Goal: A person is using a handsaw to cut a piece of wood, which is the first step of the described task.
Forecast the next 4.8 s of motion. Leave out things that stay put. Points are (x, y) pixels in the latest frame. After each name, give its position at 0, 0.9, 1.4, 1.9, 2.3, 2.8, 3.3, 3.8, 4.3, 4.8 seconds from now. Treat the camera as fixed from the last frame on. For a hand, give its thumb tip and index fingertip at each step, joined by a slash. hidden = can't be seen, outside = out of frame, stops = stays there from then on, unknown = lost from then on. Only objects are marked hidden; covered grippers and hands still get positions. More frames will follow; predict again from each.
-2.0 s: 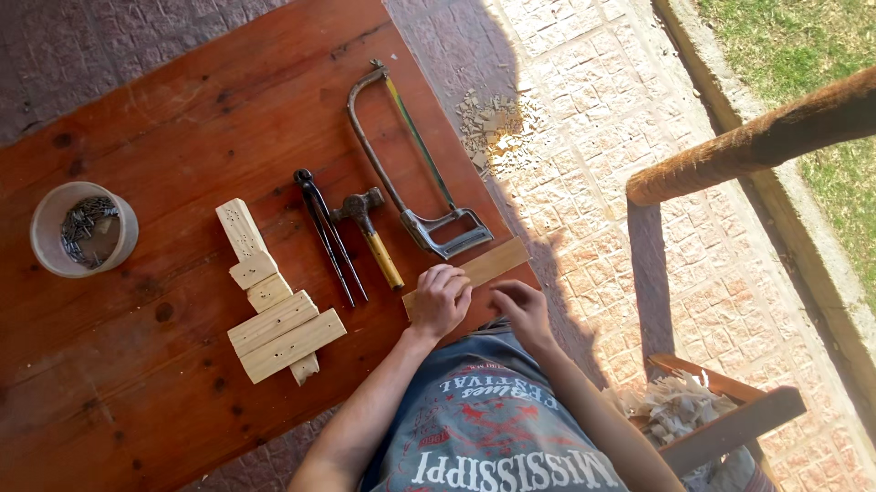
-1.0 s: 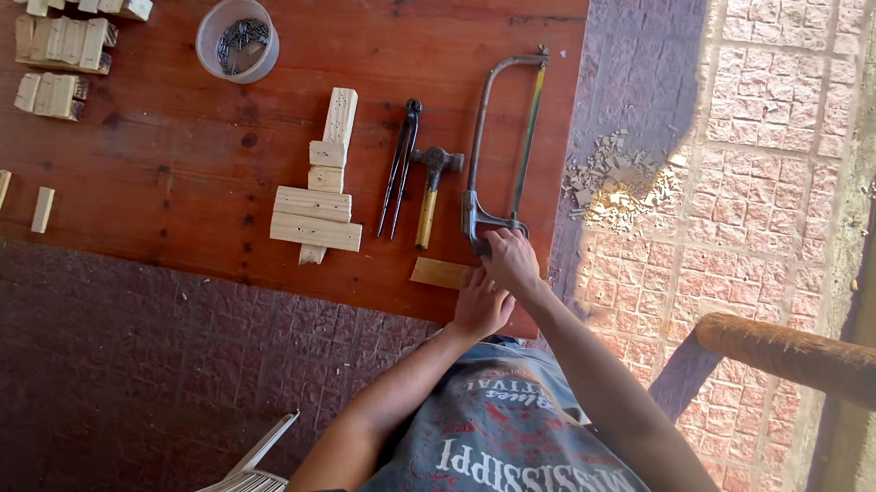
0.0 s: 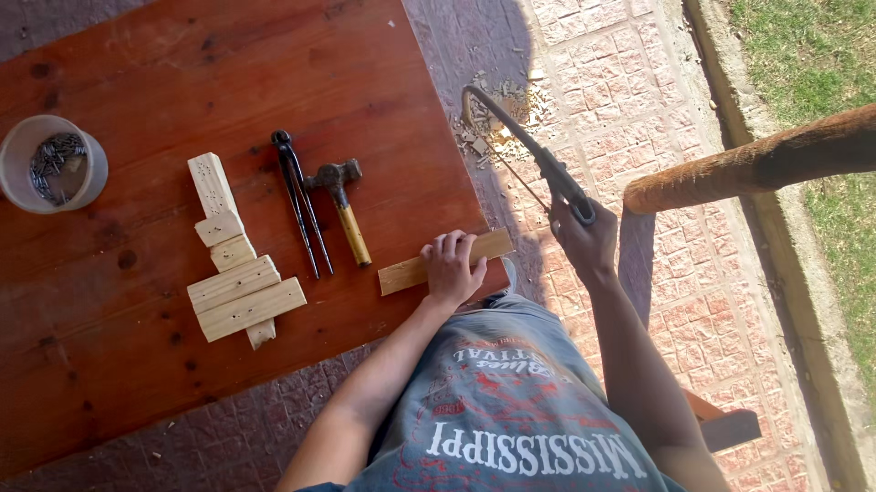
metal hacksaw: (531, 153) (561, 202) (549, 192) (546, 192) (541, 194) (548, 190) (547, 185) (550, 184) (546, 184) (514, 177)
left hand: (482, 262)/(474, 238) (487, 209)/(467, 193) (481, 209)/(461, 193) stops
right hand: (554, 203)/(561, 228) (574, 238)/(585, 255) (560, 248)/(568, 262) (555, 255)/(562, 269) (552, 266)/(557, 282) (557, 268)/(563, 282) (558, 265)/(563, 281) (561, 268)/(568, 285) (563, 269)/(567, 285) (515, 220)/(520, 229)

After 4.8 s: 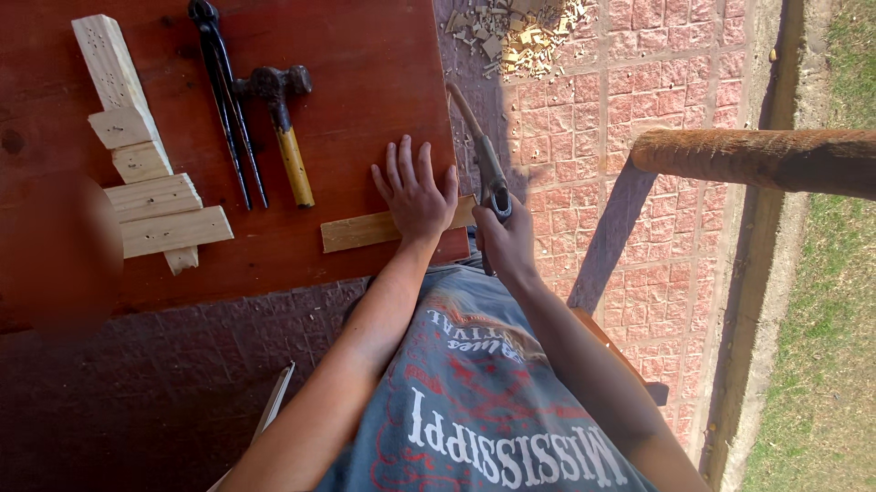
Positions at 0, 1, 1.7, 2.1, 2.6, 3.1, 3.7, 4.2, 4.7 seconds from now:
metal hacksaw: (486, 161) (484, 150) (525, 198) (527, 201) (515, 196) (527, 198) (526, 199) (508, 180) (504, 175)
right hand: (477, 211)/(479, 224) (475, 190)/(479, 202) (527, 281)/(525, 289) (535, 288)/(534, 296) (511, 277)/(510, 282) (528, 274)/(528, 281) (526, 285)/(525, 289) (510, 251)/(511, 256) (502, 238)/(503, 245)

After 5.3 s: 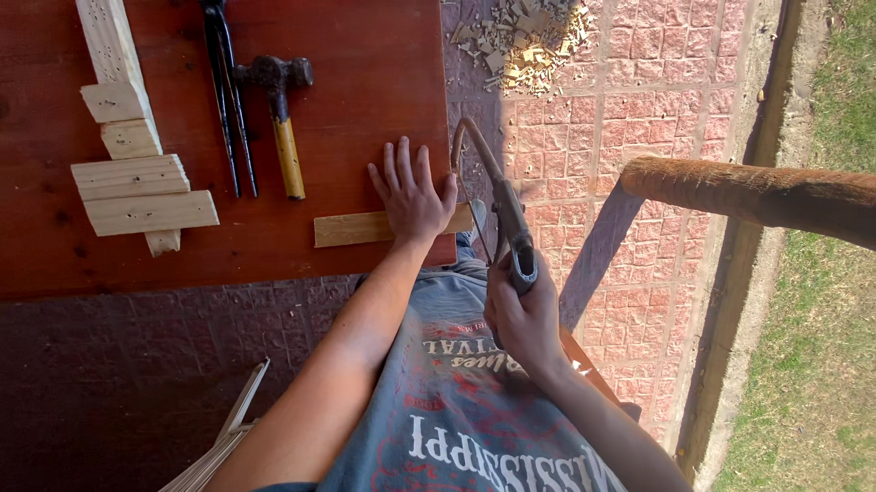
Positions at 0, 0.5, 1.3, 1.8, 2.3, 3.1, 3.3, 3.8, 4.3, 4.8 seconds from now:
metal hacksaw: (501, 198) (500, 196) (509, 206) (506, 206) (503, 201) (489, 174) (494, 169) (518, 209) (510, 190) (509, 191)
left hand: (452, 177)/(425, 147) (450, 174)/(422, 146) (451, 178)/(423, 149) (452, 181)/(424, 149) (451, 182)/(425, 152) (448, 183)/(422, 152) (449, 178)/(423, 147) (451, 178)/(425, 148) (450, 168)/(423, 144) (445, 200)/(437, 186)
right hand: (494, 271)/(495, 269) (495, 269)/(494, 266) (501, 278)/(504, 267) (498, 284)/(497, 278) (495, 281)/(494, 275) (481, 231)/(482, 228) (488, 233)/(491, 226) (518, 278)/(519, 279) (504, 249)/(506, 263) (501, 249)/(505, 265)

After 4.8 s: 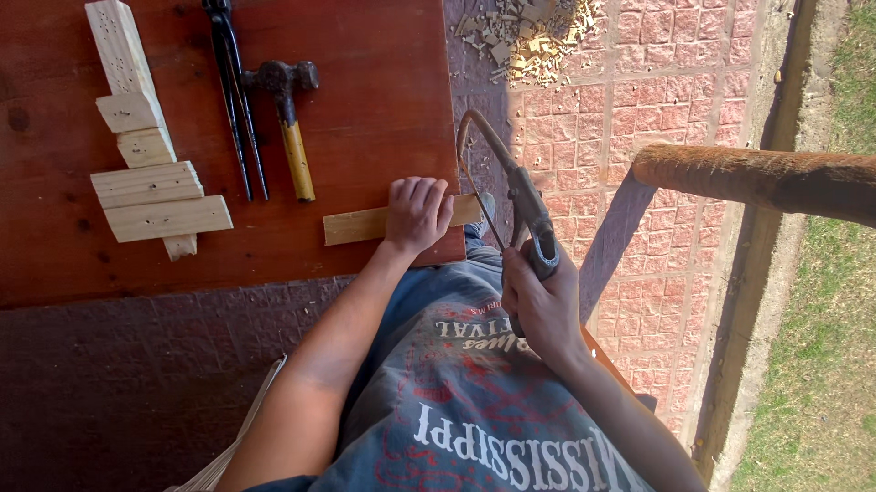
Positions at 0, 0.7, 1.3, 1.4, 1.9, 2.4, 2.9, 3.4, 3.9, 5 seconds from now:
metal hacksaw: (516, 191) (520, 199) (521, 198) (520, 197) (523, 194) (522, 196) (517, 191) (509, 193) (506, 188) (491, 171)
left hand: (453, 199)/(446, 185) (458, 230)/(444, 200) (441, 243)/(460, 212) (440, 257)/(467, 228) (427, 266)/(463, 226) (430, 262)/(465, 226) (427, 261)/(465, 224) stops
right hand: (509, 249)/(513, 265) (512, 258)/(516, 274) (511, 259)/(512, 275) (509, 257)/(509, 274) (511, 254)/(515, 274) (503, 260)/(508, 275) (497, 249)/(499, 272) (497, 253)/(502, 273) (495, 249)/(499, 269) (482, 234)/(489, 242)

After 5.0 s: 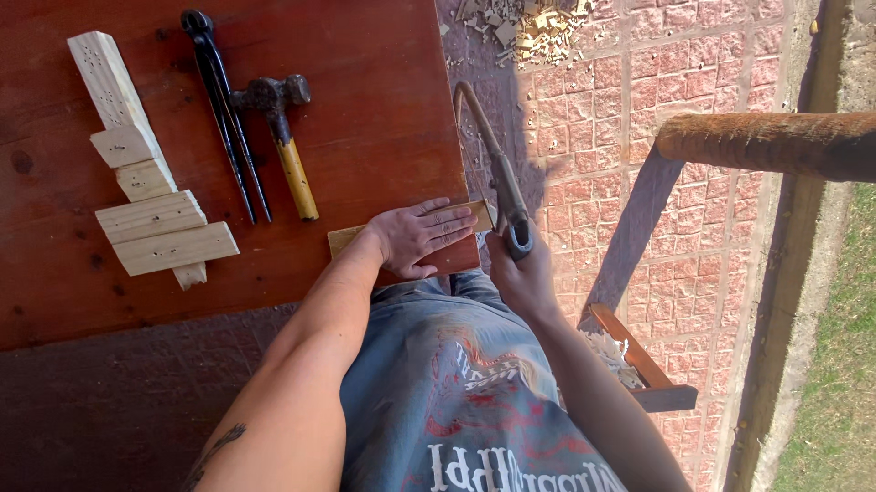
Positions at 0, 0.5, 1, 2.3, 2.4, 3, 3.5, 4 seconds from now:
metal hacksaw: (498, 169) (520, 187) (526, 211) (497, 152) (498, 152) (507, 177) (512, 182) (506, 174)
left hand: (432, 271)/(473, 231) (434, 270)/(474, 230) (436, 268)/(473, 229) (429, 266)/(470, 226) (432, 266)/(473, 227) (439, 251)/(472, 231) stops
right hand: (492, 238)/(500, 247) (512, 255)/(516, 279) (517, 298)/(534, 309) (487, 218)/(490, 212) (492, 222)/(493, 216) (505, 252)/(502, 248) (504, 263)/(502, 263) (495, 253)/(496, 253)

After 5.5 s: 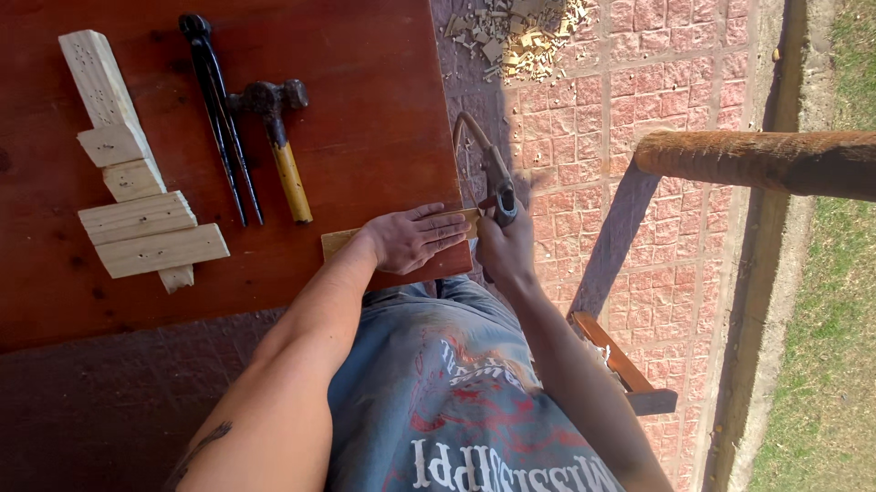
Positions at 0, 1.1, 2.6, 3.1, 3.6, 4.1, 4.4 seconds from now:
metal hacksaw: (493, 168) (490, 175) (535, 289) (534, 277) (538, 270) (540, 257) (537, 241)
right hand: (479, 227)/(475, 209) (491, 257)/(485, 244) (537, 406)/(532, 416) (534, 384)/(532, 394) (538, 372)/(539, 375) (529, 342)/(537, 345) (533, 327)/(539, 329)

